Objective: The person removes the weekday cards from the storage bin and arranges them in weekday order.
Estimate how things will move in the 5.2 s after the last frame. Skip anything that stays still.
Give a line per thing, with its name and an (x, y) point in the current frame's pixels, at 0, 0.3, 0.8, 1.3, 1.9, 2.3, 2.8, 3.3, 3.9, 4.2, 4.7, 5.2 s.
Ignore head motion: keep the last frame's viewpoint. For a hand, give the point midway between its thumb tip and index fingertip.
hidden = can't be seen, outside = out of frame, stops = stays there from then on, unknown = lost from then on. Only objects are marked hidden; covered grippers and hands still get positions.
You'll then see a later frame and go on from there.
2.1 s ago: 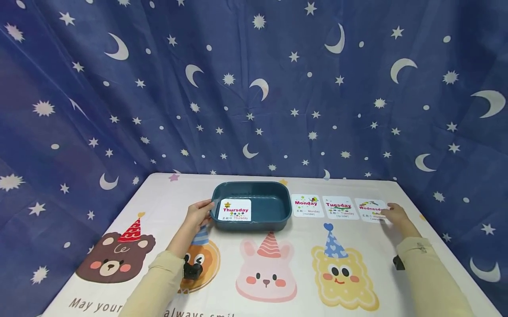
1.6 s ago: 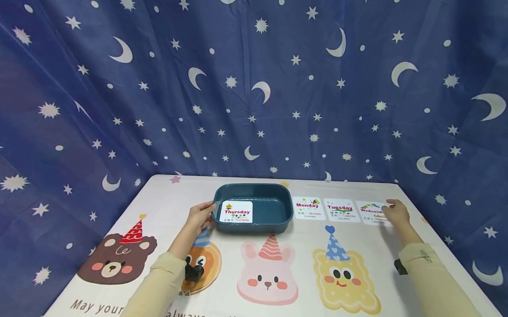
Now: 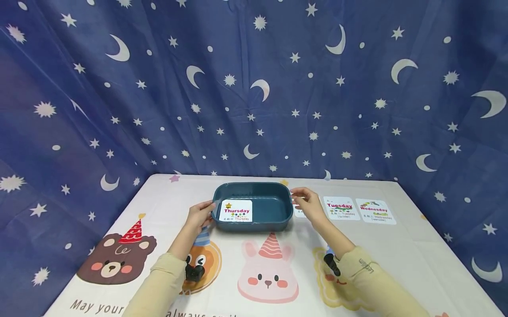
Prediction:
Thursday flashcard: (236, 210) (236, 210) (236, 210) (236, 210) (234, 210) (234, 209) (233, 209) (233, 209) (238, 205) (240, 205) (246, 204) (250, 200)
right hand: (293, 194) (273, 197) (255, 202) (251, 207) (252, 206) (249, 204) (245, 202) (244, 206) (248, 204) (250, 203) (254, 200) (262, 194)

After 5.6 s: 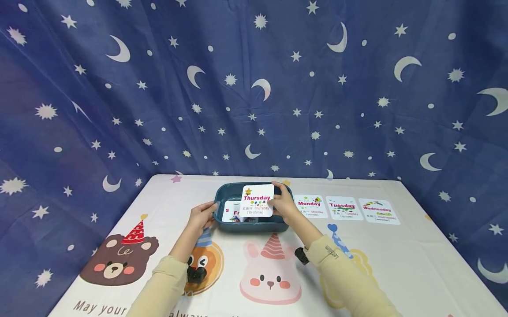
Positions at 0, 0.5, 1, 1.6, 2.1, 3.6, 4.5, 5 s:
Thursday flashcard: (257, 200) (260, 203) (278, 212) (297, 222) (309, 234) (316, 235) stops
right hand: (270, 191) (278, 194) (294, 206) (312, 213) (321, 222) (324, 229) stops

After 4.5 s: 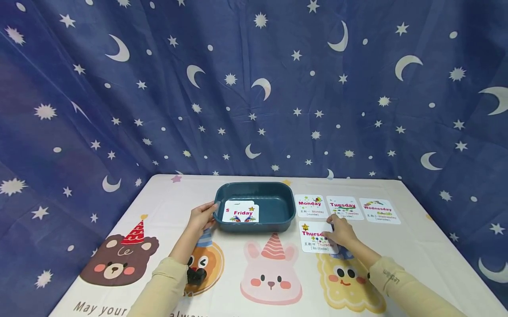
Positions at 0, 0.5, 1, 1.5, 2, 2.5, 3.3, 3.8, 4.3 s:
right hand: (325, 228) (326, 226) (329, 224) (329, 218) (313, 208) (291, 202) (263, 198) (257, 204) (259, 205)

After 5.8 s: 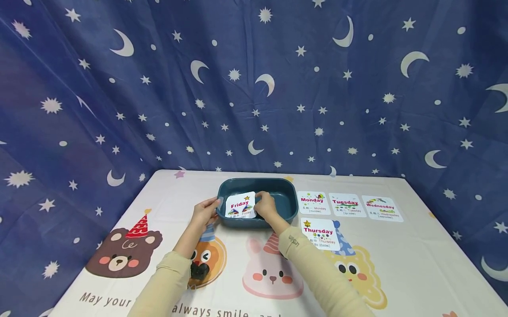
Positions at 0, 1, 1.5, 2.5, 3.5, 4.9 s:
Friday flashcard: (240, 205) (243, 199) (246, 197) (248, 192) (269, 197) (352, 219)
right hand: (256, 202) (258, 197) (258, 192) (261, 187) (284, 187) (366, 209)

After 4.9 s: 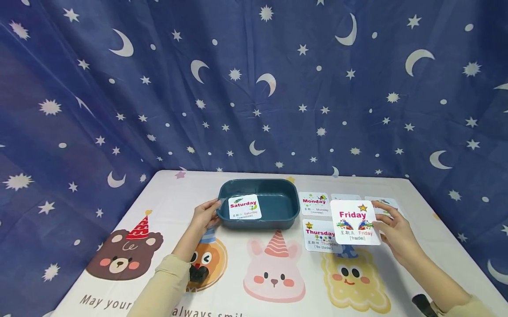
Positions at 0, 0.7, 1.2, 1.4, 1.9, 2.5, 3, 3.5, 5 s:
Friday flashcard: (355, 222) (366, 232) (363, 236) stops
right hand: (369, 211) (378, 223) (373, 226) (371, 228) (369, 230) (369, 231) (371, 228) (373, 222) (294, 198)

